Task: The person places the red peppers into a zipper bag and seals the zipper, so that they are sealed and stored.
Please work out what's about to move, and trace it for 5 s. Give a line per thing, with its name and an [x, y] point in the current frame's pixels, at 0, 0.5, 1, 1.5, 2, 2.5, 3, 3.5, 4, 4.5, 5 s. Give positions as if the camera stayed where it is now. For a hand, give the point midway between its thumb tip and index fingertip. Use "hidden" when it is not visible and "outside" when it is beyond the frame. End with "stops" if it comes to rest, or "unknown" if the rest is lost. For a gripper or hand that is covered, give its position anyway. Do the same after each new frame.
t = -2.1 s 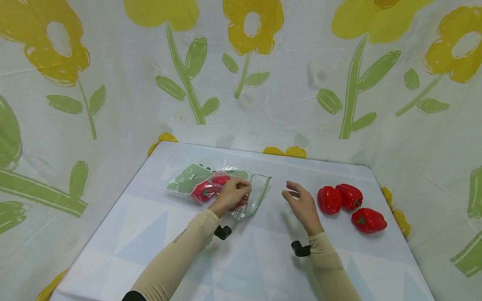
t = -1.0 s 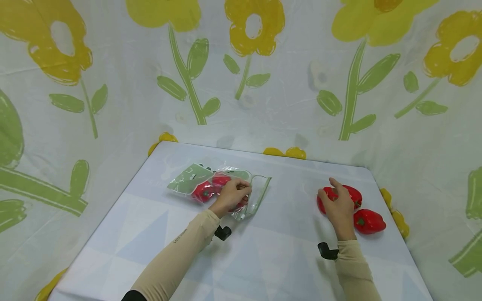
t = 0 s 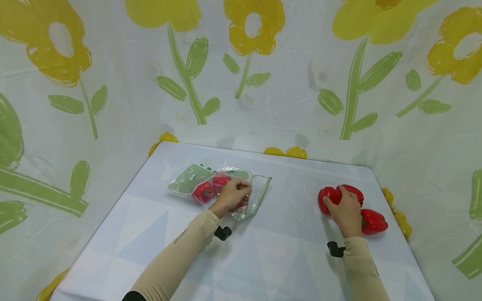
red bell pepper: [330, 201] [329, 200] [328, 200] [328, 200] [327, 199] [316, 194] [304, 192] [296, 192] [288, 193] [272, 196] [260, 197]
right hand: [333, 196] [329, 197] [329, 198] [328, 198] [328, 196] [320, 188] [310, 186] [303, 186] [295, 187] [277, 190] [263, 190]

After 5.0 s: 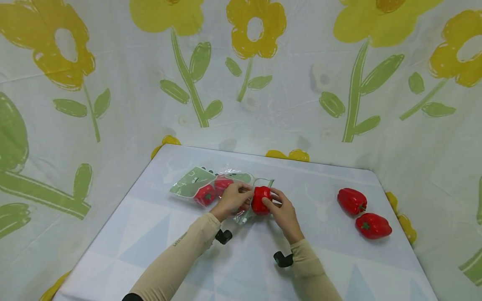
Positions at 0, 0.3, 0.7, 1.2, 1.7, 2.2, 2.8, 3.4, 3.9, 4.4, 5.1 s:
red bell pepper: [261, 200] [259, 201] [257, 202] [252, 202] [246, 204] [239, 204] hidden hidden hidden hidden hidden
right hand: [265, 193] [263, 194] [266, 195] [260, 196] [253, 197] [247, 201] [245, 206] [248, 202] [264, 198] [302, 193] [373, 200]

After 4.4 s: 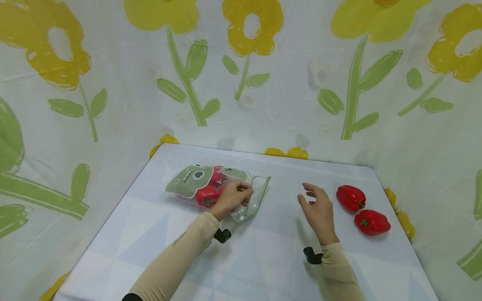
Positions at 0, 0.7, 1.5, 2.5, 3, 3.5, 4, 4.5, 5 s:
red bell pepper: [372, 222] [372, 222] [372, 222] [384, 222] [388, 212] [366, 195] [326, 191] [290, 196] [264, 201]
right hand: [300, 191] [372, 197] [379, 220] [391, 220] [396, 209] [375, 195] [332, 190] [298, 193] [271, 197]

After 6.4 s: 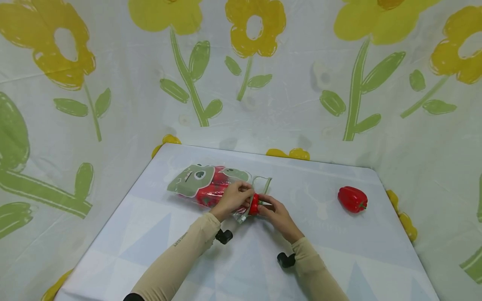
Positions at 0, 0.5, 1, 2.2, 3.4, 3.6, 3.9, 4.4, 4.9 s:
red bell pepper: [248, 204] [241, 204] [238, 204] hidden hidden hidden hidden hidden hidden
right hand: [256, 202] [249, 203] [246, 205] [303, 187] [365, 198] stops

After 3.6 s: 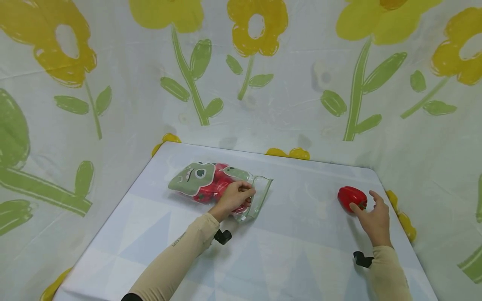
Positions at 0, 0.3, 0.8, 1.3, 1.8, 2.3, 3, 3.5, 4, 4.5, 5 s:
red bell pepper: [352, 199] [352, 199] [352, 199] [353, 198] [345, 193] [320, 193] [283, 194] [264, 195] [259, 195] [256, 191] [252, 188]
right hand: [363, 199] [361, 201] [361, 201] [362, 200] [354, 196] [329, 196] [290, 196] [269, 196] [262, 195] [261, 193] [258, 190]

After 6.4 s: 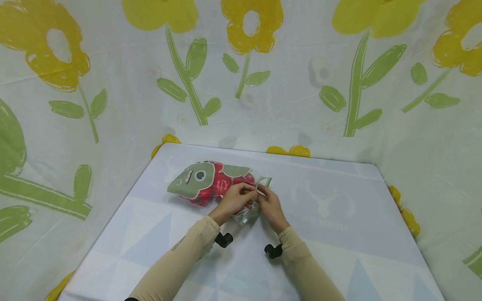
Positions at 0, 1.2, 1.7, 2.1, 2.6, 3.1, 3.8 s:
left hand: [255, 192] [240, 206] [232, 227] [233, 224] [237, 217] [241, 216] [243, 218]
right hand: [255, 190] [291, 188] [290, 194] [283, 201] [260, 217] [245, 222] [247, 220]

